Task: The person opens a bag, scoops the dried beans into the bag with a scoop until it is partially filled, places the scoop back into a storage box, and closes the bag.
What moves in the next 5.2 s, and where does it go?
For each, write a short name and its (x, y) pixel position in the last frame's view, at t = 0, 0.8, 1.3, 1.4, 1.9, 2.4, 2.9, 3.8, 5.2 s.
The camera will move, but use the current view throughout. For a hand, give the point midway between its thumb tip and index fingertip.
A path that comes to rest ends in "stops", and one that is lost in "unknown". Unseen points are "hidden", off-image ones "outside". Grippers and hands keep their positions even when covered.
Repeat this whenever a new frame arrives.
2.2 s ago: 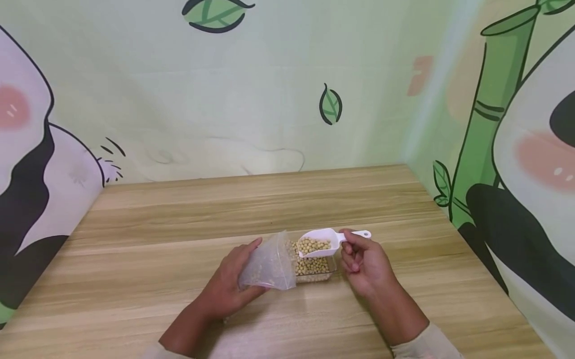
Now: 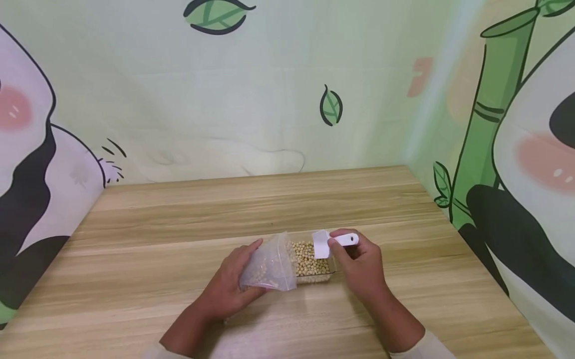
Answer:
white plastic scoop: (329, 243) (325, 251) (325, 253) (326, 254) (324, 256) (321, 258) (320, 259) (320, 255) (317, 250)
right hand: (323, 235) (314, 250) (318, 245) (320, 244) (320, 243) (319, 246) (322, 244) (327, 241) (326, 237)

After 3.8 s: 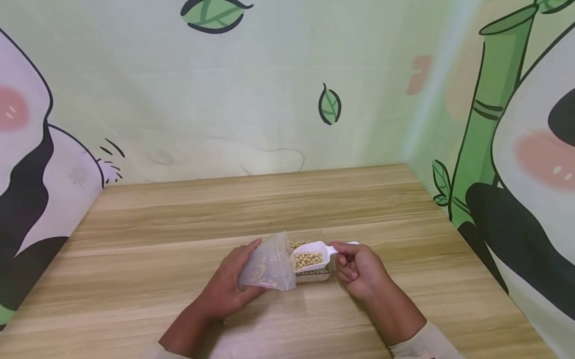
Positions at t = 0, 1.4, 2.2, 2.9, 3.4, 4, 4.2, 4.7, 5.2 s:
clear plastic zip bag: (268, 266) (267, 267) (265, 267) (263, 267) (259, 260) stops
white plastic scoop: (319, 254) (316, 249) (306, 253) (307, 250) (325, 232) (326, 239) (325, 242) (326, 247) (324, 250)
left hand: (263, 256) (263, 257) (263, 256) (262, 254) (258, 250) stops
right hand: (326, 240) (325, 237) (310, 243) (315, 242) (332, 225) (324, 231) (321, 235) (316, 240) (317, 240)

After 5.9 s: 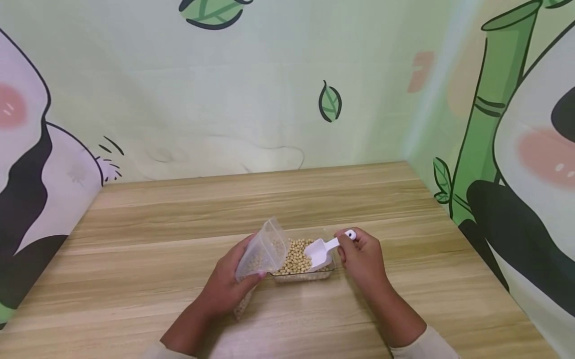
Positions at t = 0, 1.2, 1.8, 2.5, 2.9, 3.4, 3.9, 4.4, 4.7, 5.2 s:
white plastic scoop: (324, 249) (314, 253) (316, 246) (322, 236) (315, 235) (305, 239) (303, 237) (319, 226) (325, 229) (328, 242)
right hand: (330, 232) (330, 235) (335, 230) (343, 222) (336, 220) (322, 228) (322, 228) (338, 219) (336, 219) (326, 231)

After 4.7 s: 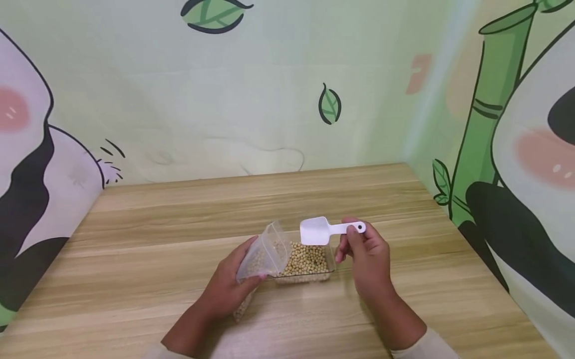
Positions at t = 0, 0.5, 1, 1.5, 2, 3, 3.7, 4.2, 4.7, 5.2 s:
white plastic scoop: (325, 230) (328, 243) (326, 248) (320, 251) (317, 254) (315, 251) (322, 237) (319, 234) (306, 240) (303, 241)
right hand: (336, 220) (326, 232) (323, 235) (326, 235) (326, 238) (331, 236) (341, 225) (338, 222) (322, 230) (321, 232)

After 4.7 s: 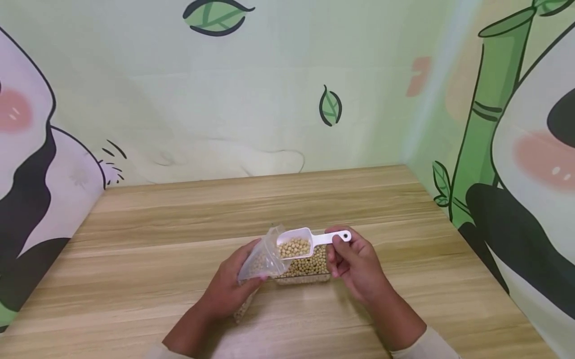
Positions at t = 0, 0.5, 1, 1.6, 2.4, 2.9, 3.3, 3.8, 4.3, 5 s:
white plastic scoop: (306, 241) (304, 242) (308, 234) (322, 236) (323, 247) (324, 250) (322, 253) (315, 256) (313, 255) (315, 251)
right hand: (323, 231) (321, 233) (328, 229) (328, 227) (318, 243) (326, 236) (328, 238) (324, 240) (325, 240) (331, 236)

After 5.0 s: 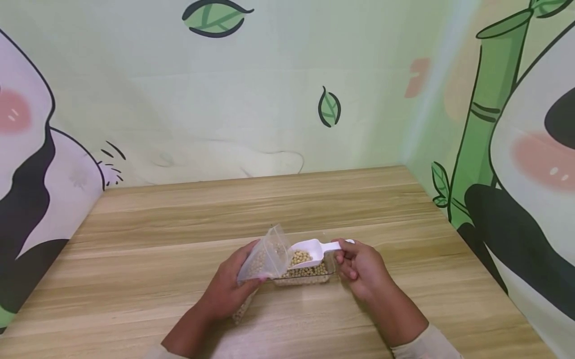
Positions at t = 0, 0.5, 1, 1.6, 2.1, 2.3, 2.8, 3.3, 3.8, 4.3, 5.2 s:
white plastic scoop: (314, 251) (317, 247) (323, 239) (309, 240) (307, 239) (305, 238) (326, 233) (321, 248) (322, 251) (315, 256) (308, 260)
right hand: (330, 237) (335, 234) (341, 227) (325, 228) (324, 230) (323, 232) (338, 222) (318, 238) (324, 238) (322, 241) (313, 247)

